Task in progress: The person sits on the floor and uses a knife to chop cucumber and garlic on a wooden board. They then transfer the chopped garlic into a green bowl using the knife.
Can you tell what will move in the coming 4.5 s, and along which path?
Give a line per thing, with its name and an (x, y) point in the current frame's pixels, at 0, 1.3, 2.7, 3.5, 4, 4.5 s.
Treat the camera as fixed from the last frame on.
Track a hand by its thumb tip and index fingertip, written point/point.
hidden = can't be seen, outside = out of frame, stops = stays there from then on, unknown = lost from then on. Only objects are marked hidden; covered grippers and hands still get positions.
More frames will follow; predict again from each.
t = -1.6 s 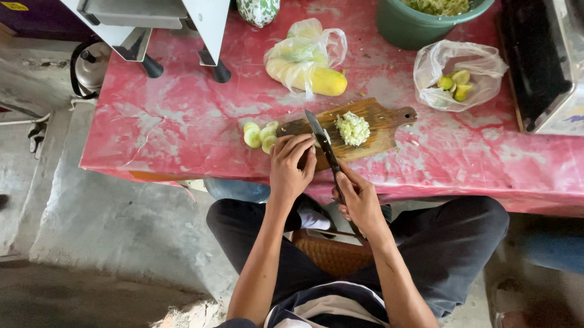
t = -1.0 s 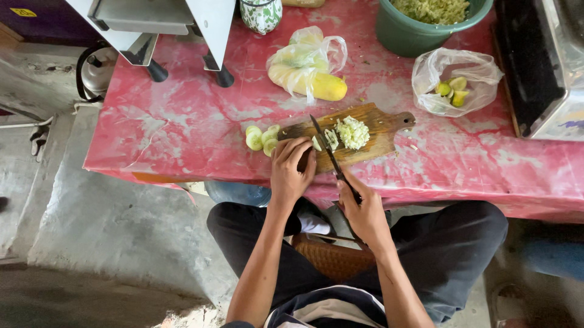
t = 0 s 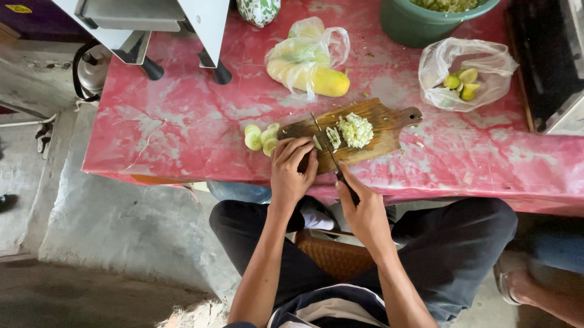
black-handled knife: (331, 156) (326, 164) (332, 163) (355, 157) (352, 161) (343, 160)
bunch of cucumber strips: (317, 143) (314, 144) (312, 147) (305, 147) (311, 146) (314, 149)
left hand: (313, 152)/(313, 144) (311, 153)/(309, 145) (320, 157)/(307, 134) (313, 139)/(308, 138) (324, 134)/(320, 129) (324, 146)/(321, 136)
right hand: (337, 183)/(342, 162) (330, 188)/(334, 165) (339, 190)/(339, 170) (361, 184)/(359, 165) (359, 187)/(360, 169) (352, 187)/(355, 168)

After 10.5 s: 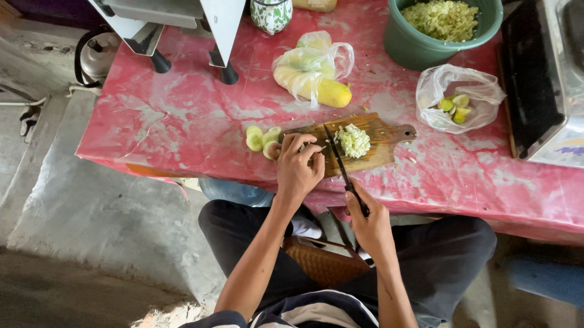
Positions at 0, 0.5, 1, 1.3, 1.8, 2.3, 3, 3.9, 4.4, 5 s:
black-handled knife: (342, 169) (338, 169) (344, 167) (346, 167) (341, 172) (346, 169) (335, 173) (327, 175) (327, 174) (342, 168)
left hand: (316, 151)/(318, 151) (313, 149)/(315, 147) (320, 157)/(324, 150) (320, 155)/(324, 151) (319, 153)/(323, 146) (315, 152)/(319, 143) (303, 151)/(308, 137) (299, 151)/(306, 141) (298, 150)/(304, 139) (308, 152)/(313, 146)
right hand: (347, 197)/(350, 180) (346, 198)/(347, 182) (349, 194)/(353, 178) (351, 195)/(355, 179) (347, 198)/(346, 182) (351, 197)/(352, 179) (345, 202)/(345, 186) (336, 204)/(335, 188) (336, 203)/(334, 186) (347, 199)/(348, 182)

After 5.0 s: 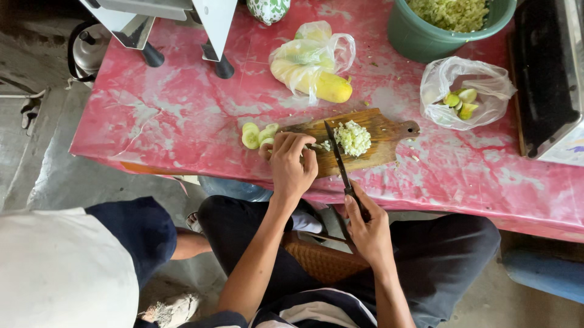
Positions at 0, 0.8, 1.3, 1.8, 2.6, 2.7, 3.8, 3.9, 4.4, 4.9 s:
bunch of cucumber strips: (310, 147) (322, 146) (322, 148) (325, 147) (325, 148) (324, 147) (322, 146) (321, 146) (303, 152) (306, 157)
left hand: (306, 150)/(312, 144) (309, 149)/(315, 150) (313, 151)/(318, 152) (314, 151)/(319, 151) (310, 152)/(317, 150) (311, 151)/(317, 148) (311, 153)/(316, 150) (311, 150)/(317, 150) (301, 160)/(305, 145) (317, 157)/(315, 150)

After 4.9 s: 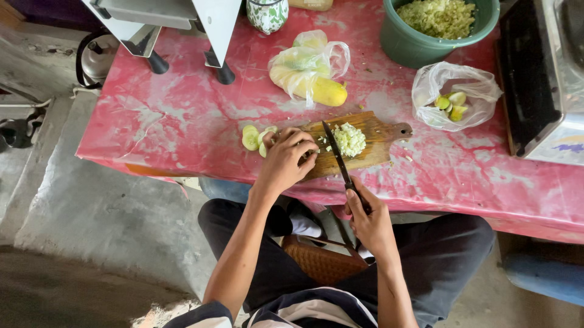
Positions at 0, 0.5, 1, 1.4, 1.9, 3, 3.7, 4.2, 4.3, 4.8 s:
black-handled knife: (341, 165) (333, 167) (331, 164) (335, 162) (329, 165) (329, 167) (332, 168) stops
left hand: (316, 157)/(314, 151) (315, 152)/(314, 146) (309, 154)/(308, 151) (312, 154)/(311, 151) (314, 154)/(310, 150) (302, 155)/(303, 140) (304, 158)/(310, 142) (313, 160)/(322, 142) (311, 160)/(316, 143) (308, 160)/(314, 148)
right hand: (349, 194)/(347, 178) (340, 195)/(344, 179) (336, 190)/(340, 174) (340, 188)/(344, 172) (335, 193)/(337, 175) (336, 197)/(336, 181) (338, 196)/(338, 180) stops

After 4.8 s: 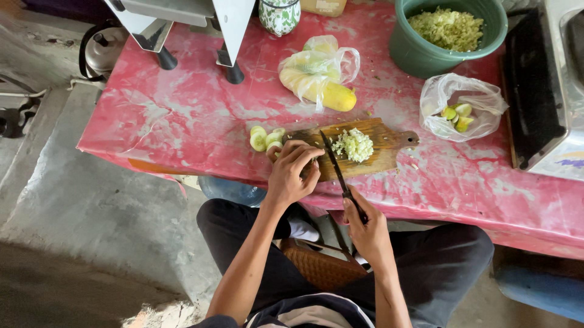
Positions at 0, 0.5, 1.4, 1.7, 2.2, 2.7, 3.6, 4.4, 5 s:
black-handled knife: (339, 174) (338, 175) (335, 176) (336, 175) (333, 177) (338, 174) (330, 174) (327, 175) (326, 178)
left hand: (314, 165)/(321, 153) (314, 164)/(320, 152) (312, 163)/(319, 153) (311, 162)/(318, 152) (311, 166)/(319, 153) (310, 161)/(313, 150) (313, 158)/(311, 153) stops
right hand: (345, 202)/(346, 186) (345, 204)/(347, 188) (342, 204)/(343, 189) (344, 206)/(344, 190) (340, 205)/(344, 188) (346, 205)/(348, 187) (336, 202)/(340, 184) (333, 203)/(336, 186) (331, 207)/(332, 189)

